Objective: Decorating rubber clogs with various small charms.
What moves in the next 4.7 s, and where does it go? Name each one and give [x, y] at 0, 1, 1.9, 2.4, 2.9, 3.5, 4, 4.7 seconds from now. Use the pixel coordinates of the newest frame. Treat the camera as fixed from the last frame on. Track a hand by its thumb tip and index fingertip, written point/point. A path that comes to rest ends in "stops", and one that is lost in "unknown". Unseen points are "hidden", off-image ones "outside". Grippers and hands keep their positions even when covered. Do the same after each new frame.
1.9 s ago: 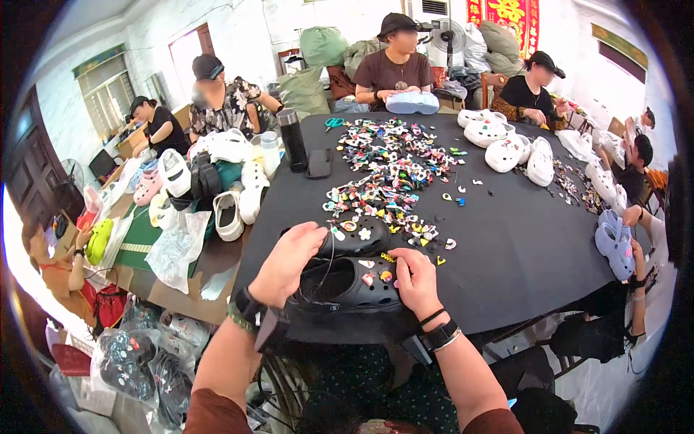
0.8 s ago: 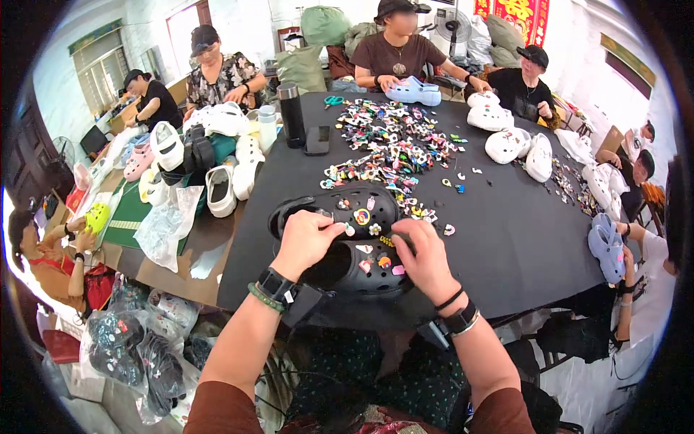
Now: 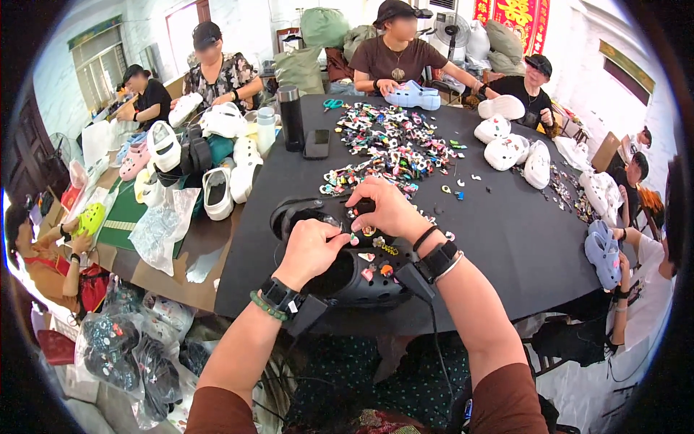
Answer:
pair of black clogs with pink and yellow charms: [349, 252] [341, 253] [345, 241] [347, 245] [345, 246] [344, 245] [260, 189] [207, 141]
left hand: [350, 238]/[339, 242] [343, 232]/[329, 238] [334, 226]/[319, 231] [328, 240]/[319, 227] [318, 272]/[301, 219] [304, 260]/[298, 241] [223, 217]/[213, 202] [194, 167]/[185, 167]
right hand: [355, 230]/[352, 204] [340, 202]/[338, 200] [349, 268]/[354, 244] [419, 259]/[424, 239] [451, 275]/[455, 268] [451, 279]/[454, 272] [449, 280]/[450, 273] [456, 286]/[455, 279]

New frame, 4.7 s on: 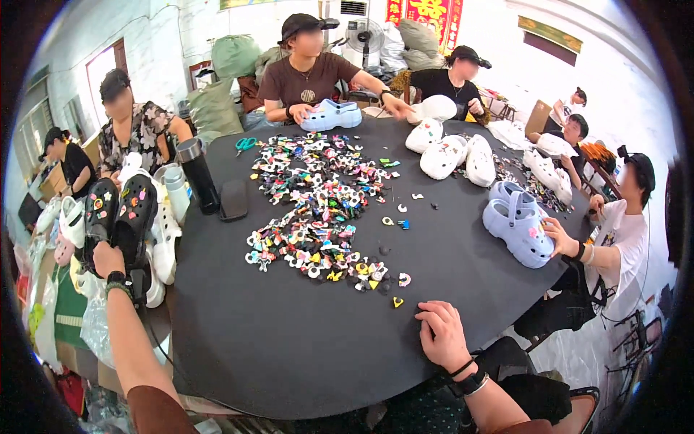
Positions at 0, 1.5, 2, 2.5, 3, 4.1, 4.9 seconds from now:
pair of black clogs with pink and yellow charms: [119, 217] [130, 230] stops
pair of light blue clogs: [518, 222] [518, 222] [503, 224] [490, 219] [491, 231] [313, 369] [320, 362]
left hand: [115, 248]/[107, 250] [248, 361]/[229, 331] [271, 353]/[253, 332] [272, 356]/[253, 336] [275, 353]/[257, 334] [199, 363]/[197, 337] [204, 369]/[198, 347]
right hand: [425, 324]/[422, 318] [413, 321]/[411, 312] [496, 220]/[496, 201] [492, 212]/[495, 194] [494, 216]/[494, 217] [279, 349]/[269, 320] unknown

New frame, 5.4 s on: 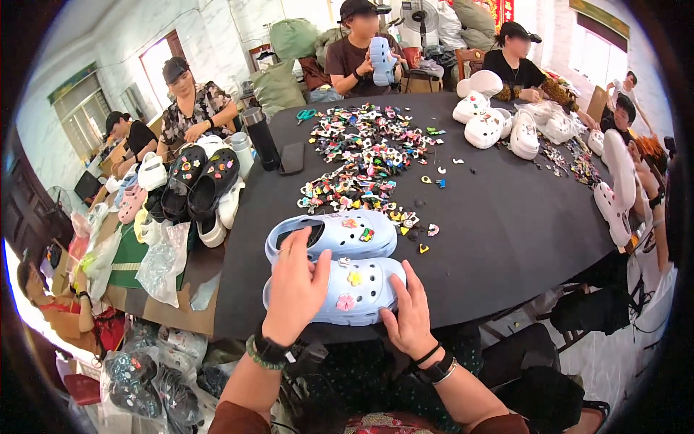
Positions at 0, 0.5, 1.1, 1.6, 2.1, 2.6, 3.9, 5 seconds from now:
left hand: [326, 258]/[311, 237] [328, 240]/[316, 251] [340, 235]/[321, 230] [345, 244]/[334, 245] [346, 241]/[337, 245] [347, 240]/[337, 244] [286, 274]/[297, 238] [295, 271]/[290, 258]

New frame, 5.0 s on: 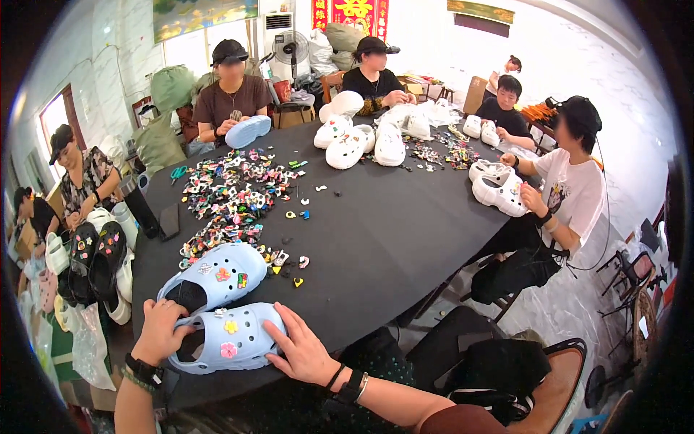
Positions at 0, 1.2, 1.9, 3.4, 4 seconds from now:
pair of light blue clogs: [222, 307] [225, 308] [183, 329] [76, 232] [70, 225]
left hand: [192, 332]/[184, 320] [198, 327]/[191, 323] [171, 345]/[163, 349] [91, 248]/[79, 232] [80, 235]/[84, 218]

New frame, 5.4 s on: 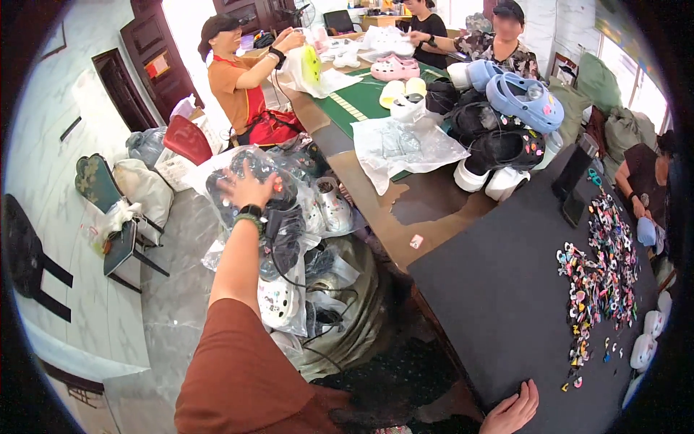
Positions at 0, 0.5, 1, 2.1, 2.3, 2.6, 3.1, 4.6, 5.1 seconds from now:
pair of black clogs with red star charms: [252, 187] [262, 182] [454, 186] [511, 324] [526, 329] [526, 329] [526, 329] [526, 329] [517, 341]
clear plastic slipper bag: [245, 184] [263, 179] [457, 174] [512, 315] [531, 325] [531, 325] [531, 325] [531, 325] [520, 340]
dark clogs in a plastic bag: [280, 241] [280, 241] hidden [259, 230] [266, 226] [287, 213] [352, 172] [490, 231] [490, 231]
left hand: [276, 178]/[249, 160] [236, 176]/[235, 175] [401, 149]/[414, 139] [262, 231]/[250, 222] [289, 201]/[288, 194] [399, 209]/[397, 198] [286, 152]/[289, 137] [464, 348]/[476, 321] [450, 348]/[454, 341]
right hand: [521, 392]/[527, 383] [511, 398]/[521, 387] [508, 392]/[520, 382] [501, 398]/[516, 386] [496, 389]/[514, 379] [498, 392]/[517, 383] [501, 393]/[518, 385] [572, 368]/[596, 355] [558, 384]/[565, 388]

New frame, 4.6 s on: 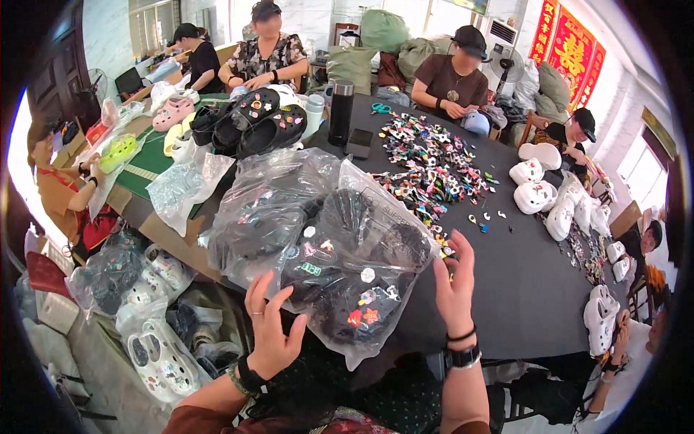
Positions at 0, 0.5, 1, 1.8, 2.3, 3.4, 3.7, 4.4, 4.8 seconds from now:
pair of black clogs with red star charms: [352, 266] [355, 278] [362, 299] [366, 296] [367, 296] [400, 330] [468, 323] [470, 309] [470, 310]
clear plastic slipper bag: [356, 260] [359, 276] [370, 299] [370, 294] [374, 293] [381, 321] [339, 310] [293, 282] [270, 285]
left hand: [299, 315]/[286, 289] [299, 322]/[304, 314] [310, 314]/[308, 303] [319, 306]/[313, 293] [318, 309]/[312, 292] [291, 296]/[298, 293] [239, 270]/[246, 265] [194, 272]/[177, 245] [167, 292]/[146, 240]
right hand: [434, 262]/[453, 237] [433, 283]/[445, 280] [473, 328]/[469, 323] [438, 300]/[436, 276] [426, 318]/[419, 277] [461, 350]/[456, 332] [500, 348]/[503, 329] [490, 342]/[501, 334] [491, 340]/[504, 331]

